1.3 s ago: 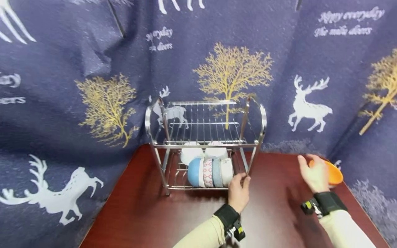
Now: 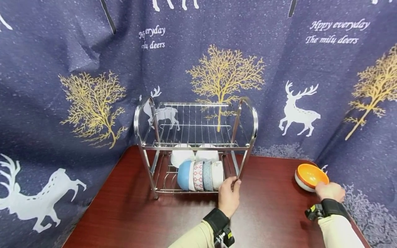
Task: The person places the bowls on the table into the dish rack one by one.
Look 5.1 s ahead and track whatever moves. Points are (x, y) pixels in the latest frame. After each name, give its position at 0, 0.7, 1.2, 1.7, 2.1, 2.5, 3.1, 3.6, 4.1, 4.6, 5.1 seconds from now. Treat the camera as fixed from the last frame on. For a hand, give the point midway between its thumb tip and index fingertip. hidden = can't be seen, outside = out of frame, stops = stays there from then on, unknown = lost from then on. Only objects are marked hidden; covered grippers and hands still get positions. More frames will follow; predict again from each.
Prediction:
orange bowl: (312, 176) (313, 175) (300, 167) (283, 173) (273, 183) (266, 190) (257, 198) (250, 202) (245, 204) (235, 197) (215, 186)
left hand: (239, 180) (239, 181) (239, 181) (238, 181) (237, 181) (236, 183) (239, 193) (237, 199) (233, 203) (223, 197) (202, 188)
right hand: (327, 187) (331, 179) (317, 168) (298, 171) (286, 179) (278, 186) (268, 193) (261, 197) (256, 197) (252, 188) (242, 182)

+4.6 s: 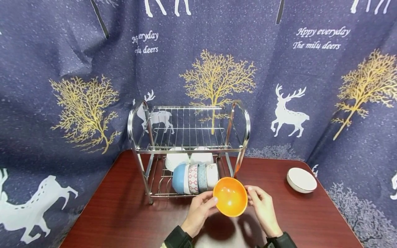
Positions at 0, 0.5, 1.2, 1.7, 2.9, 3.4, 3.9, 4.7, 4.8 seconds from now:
orange bowl: (230, 197) (210, 187) (184, 174) (168, 170) (170, 177) stops
left hand: (218, 198) (197, 190) (173, 180) (166, 179) (169, 183) (169, 182) (169, 180) (191, 178) (196, 179)
right hand: (246, 188) (236, 183) (234, 182) stops

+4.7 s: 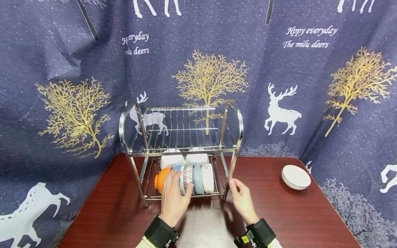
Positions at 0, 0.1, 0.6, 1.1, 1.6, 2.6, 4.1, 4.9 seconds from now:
left hand: (186, 179) (190, 180) (212, 181) (225, 184) (227, 183) stops
right hand: (228, 182) (228, 182) (227, 182) (230, 184) (231, 180) (250, 171) (315, 186) (310, 187)

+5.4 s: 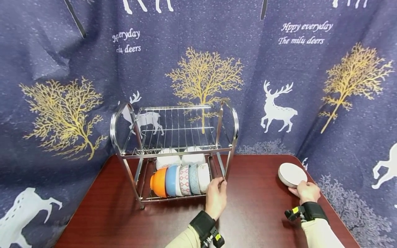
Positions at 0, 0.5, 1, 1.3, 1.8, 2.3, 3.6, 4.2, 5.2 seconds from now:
white bowl with dark rim: (292, 175) (283, 172) (269, 175) (261, 181) (250, 188) (240, 196) (207, 199) (179, 189) (155, 181)
left hand: (224, 181) (225, 182) (224, 182) (224, 183) (226, 189) (227, 197) (194, 201) (169, 193) (152, 185)
right hand: (304, 183) (296, 178) (284, 177) (275, 180) (264, 183) (253, 189) (231, 182) (227, 177) (225, 180)

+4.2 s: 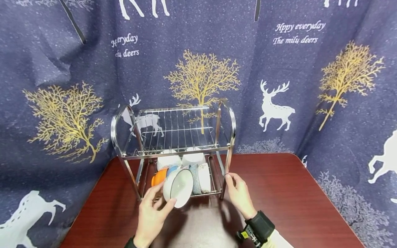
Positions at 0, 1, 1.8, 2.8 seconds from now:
white bowl with dark rim: (179, 187) (154, 180) stops
left hand: (169, 192) (152, 185) (156, 184) (153, 184)

